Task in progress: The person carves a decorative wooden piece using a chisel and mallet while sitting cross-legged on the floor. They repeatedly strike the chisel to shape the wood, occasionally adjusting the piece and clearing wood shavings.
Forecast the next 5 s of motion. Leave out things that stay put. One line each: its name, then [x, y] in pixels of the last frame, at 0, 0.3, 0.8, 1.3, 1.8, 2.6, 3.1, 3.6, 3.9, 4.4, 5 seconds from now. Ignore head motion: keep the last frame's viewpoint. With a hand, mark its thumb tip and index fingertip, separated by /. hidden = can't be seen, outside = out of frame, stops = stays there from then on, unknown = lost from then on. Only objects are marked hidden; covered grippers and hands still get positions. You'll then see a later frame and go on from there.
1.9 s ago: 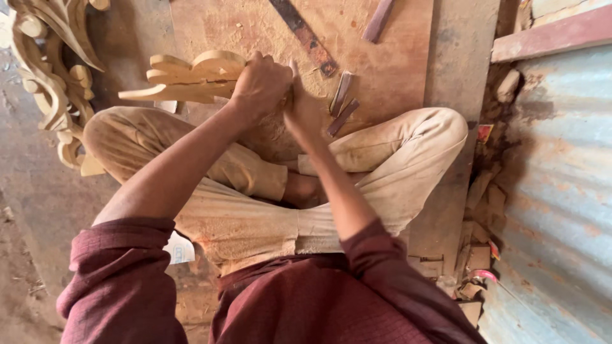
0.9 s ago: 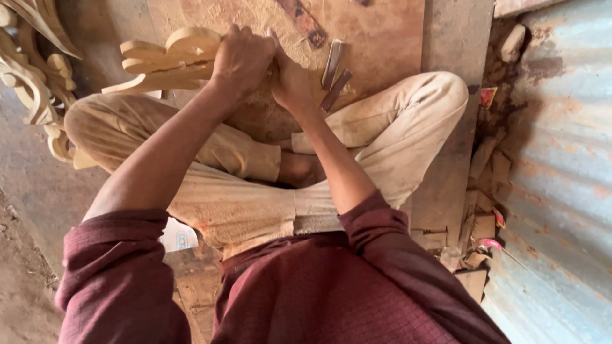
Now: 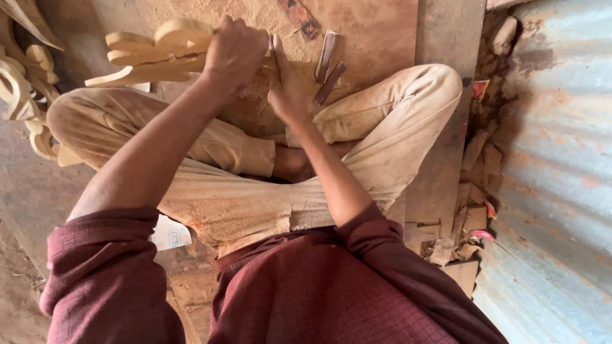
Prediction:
carved wooden leaf ornament: [178, 59] [181, 51] [180, 60] [176, 57] [175, 60] [175, 57] [173, 63] [166, 66] [161, 73] [167, 69] [174, 62]
flat sandpaper stick: [274, 57] [283, 70] [268, 45] [267, 70] [263, 41] [268, 67] [262, 41] [257, 67] [252, 73] [256, 50] [267, 59]
left hand: [255, 55]/[247, 48] [257, 53]/[254, 52] [260, 49]/[249, 52] [256, 57]/[254, 53] [251, 48]/[248, 48] [253, 61]/[250, 53] [250, 51]/[245, 48] [244, 61]/[242, 55] [239, 71]/[236, 61] [243, 57]/[239, 54] [252, 63]/[247, 55]
right hand: [277, 59]/[280, 25] [279, 77]/[281, 37] [266, 67]/[270, 34] [269, 74]/[270, 27] [260, 65]/[264, 31] [270, 57]/[272, 24] [259, 71]/[267, 32] [262, 72]/[267, 27] [256, 84]/[261, 38] [253, 71]/[262, 42] [264, 61]/[268, 34]

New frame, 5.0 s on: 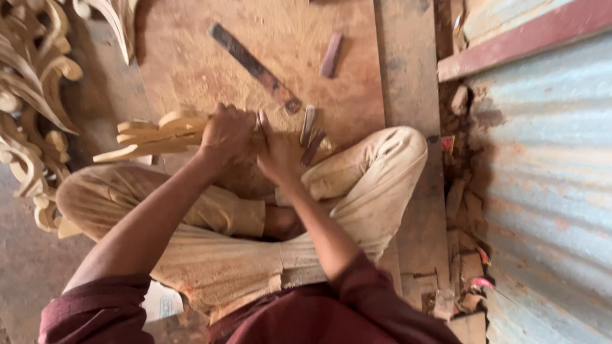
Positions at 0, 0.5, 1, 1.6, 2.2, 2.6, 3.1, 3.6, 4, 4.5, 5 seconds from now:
carved wooden leaf ornament: [176, 136] [181, 131] [184, 133] [179, 131] [178, 133] [181, 135] [186, 134] [186, 132] stops
flat sandpaper stick: [260, 128] [269, 128] [271, 124] [264, 124] [267, 128] [258, 116] [275, 141] [272, 132] [266, 137] [265, 112] [277, 133]
right hand: [257, 130]/[260, 108] [255, 136]/[260, 148] [268, 141]/[272, 116] [260, 138]/[269, 112] [266, 138]/[268, 116] [260, 140]/[261, 114] [285, 140]/[276, 116] [269, 138]/[277, 115] [266, 137]/[269, 108] [267, 133]/[266, 105] [272, 138]/[268, 124]

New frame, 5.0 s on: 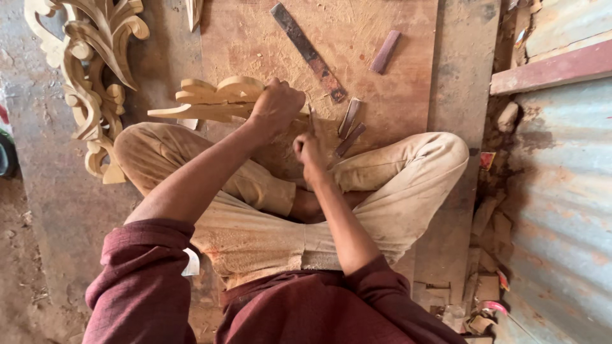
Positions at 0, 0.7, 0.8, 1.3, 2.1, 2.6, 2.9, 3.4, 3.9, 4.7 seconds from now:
flat sandpaper stick: [311, 122] [311, 116] [311, 99] [307, 114] [303, 102] [302, 122] [300, 121] [307, 102] [307, 121] [307, 107]
left hand: [289, 113]/[286, 104] [292, 113]/[290, 105] [299, 108]/[294, 99] [302, 112]/[302, 111] [289, 108]/[286, 104] [292, 107]/[290, 104] [293, 110]/[290, 106] [292, 112]/[290, 108] [287, 111]/[288, 108] [290, 110]/[285, 107]
right hand: [306, 127]/[304, 112] [309, 116]/[316, 93] [303, 114]/[313, 91] [308, 121]/[312, 89] [299, 115]/[307, 92] [303, 118]/[304, 88] [303, 121]/[305, 90] [301, 115]/[307, 92] [302, 120]/[309, 97] [300, 124]/[299, 121]

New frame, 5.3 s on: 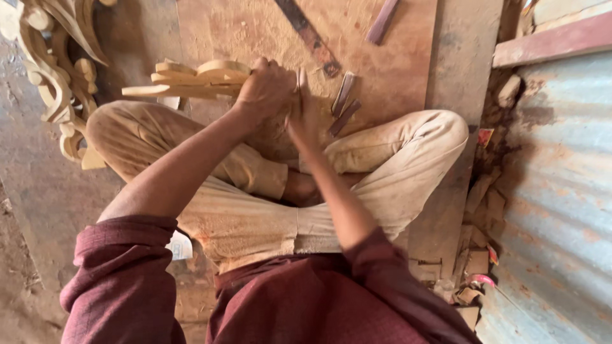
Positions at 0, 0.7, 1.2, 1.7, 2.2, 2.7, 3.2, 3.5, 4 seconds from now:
carved wooden leaf ornament: [210, 83] [210, 79] [210, 74] [211, 82] [210, 74] [215, 77] [224, 38] [197, 59] [286, 77]
flat sandpaper stick: [299, 88] [294, 73] [297, 102] [303, 85] [303, 104] [352, 127] [352, 121] [353, 121] [357, 122]
left hand: [285, 84]/[272, 84] [282, 78]/[272, 80] [287, 84]/[276, 79] [286, 84]/[272, 85] [283, 85]/[276, 79] [227, 80]/[216, 59] outside/[160, 11] [239, 81]/[254, 91] [234, 71]/[249, 84]
right hand: [299, 96]/[301, 69] [287, 97]/[291, 95] [298, 104]/[304, 64] [294, 103]/[302, 71] [294, 116]/[298, 93] [349, 142]/[352, 106] [349, 139]/[353, 101] [350, 138]/[356, 103] [354, 138]/[359, 108]

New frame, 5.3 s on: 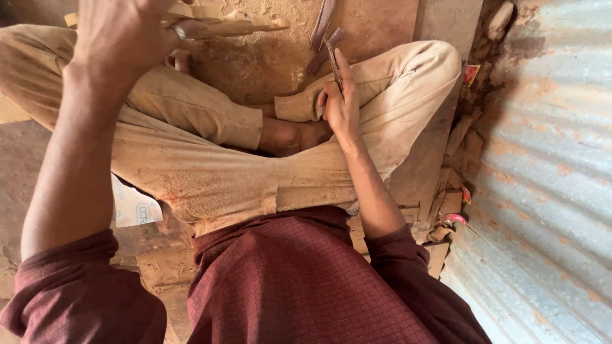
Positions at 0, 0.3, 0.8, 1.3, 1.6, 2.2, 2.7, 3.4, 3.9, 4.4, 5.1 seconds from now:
carved wooden leaf ornament: hidden [191, 21] [180, 24] [172, 28] [175, 29] [187, 28] [179, 41] [157, 14] outside [115, 20] [124, 22]
flat sandpaper stick: [336, 67] [334, 67] [335, 68] [335, 66] [335, 66] [330, 68] [329, 67] [271, 29] [241, 34] [235, 43] [259, 23]
right hand: [331, 84]/[336, 50] [332, 84]/[335, 50] [333, 84]/[336, 49] [335, 84]/[336, 49] [333, 83]/[336, 50] [329, 83]/[330, 49] [327, 83]/[330, 49] [271, 60]/[274, 14] [246, 53]/[242, 13] [232, 54]/[236, 27] [269, 25]/[264, 20]

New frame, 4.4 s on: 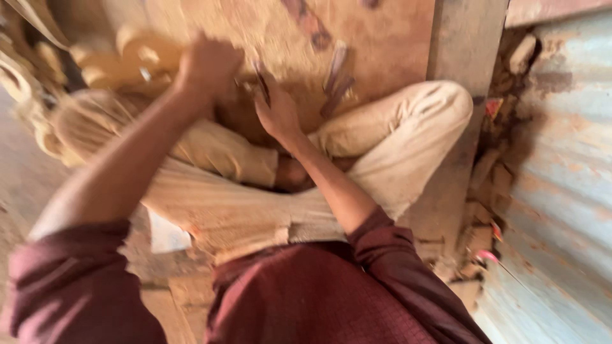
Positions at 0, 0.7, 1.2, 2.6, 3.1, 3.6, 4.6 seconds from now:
carved wooden leaf ornament: [161, 69] [168, 70] [171, 73] [179, 72] [179, 72] [181, 67] [185, 72]
flat sandpaper stick: [261, 81] [283, 63] [259, 71] [261, 74] [263, 83] [261, 67] [269, 88]
left hand: [228, 84]/[232, 68] [229, 74]/[229, 66] [232, 73]/[230, 68] [242, 70]/[240, 70] [240, 72]/[238, 72] [242, 67]/[242, 67] [244, 68]/[239, 71]
right hand: [258, 91]/[263, 66] [291, 64]/[288, 60] [263, 72]/[259, 72] [268, 73]/[265, 57] [268, 78]/[264, 60] [265, 80]/[263, 75] [275, 86]/[268, 68]

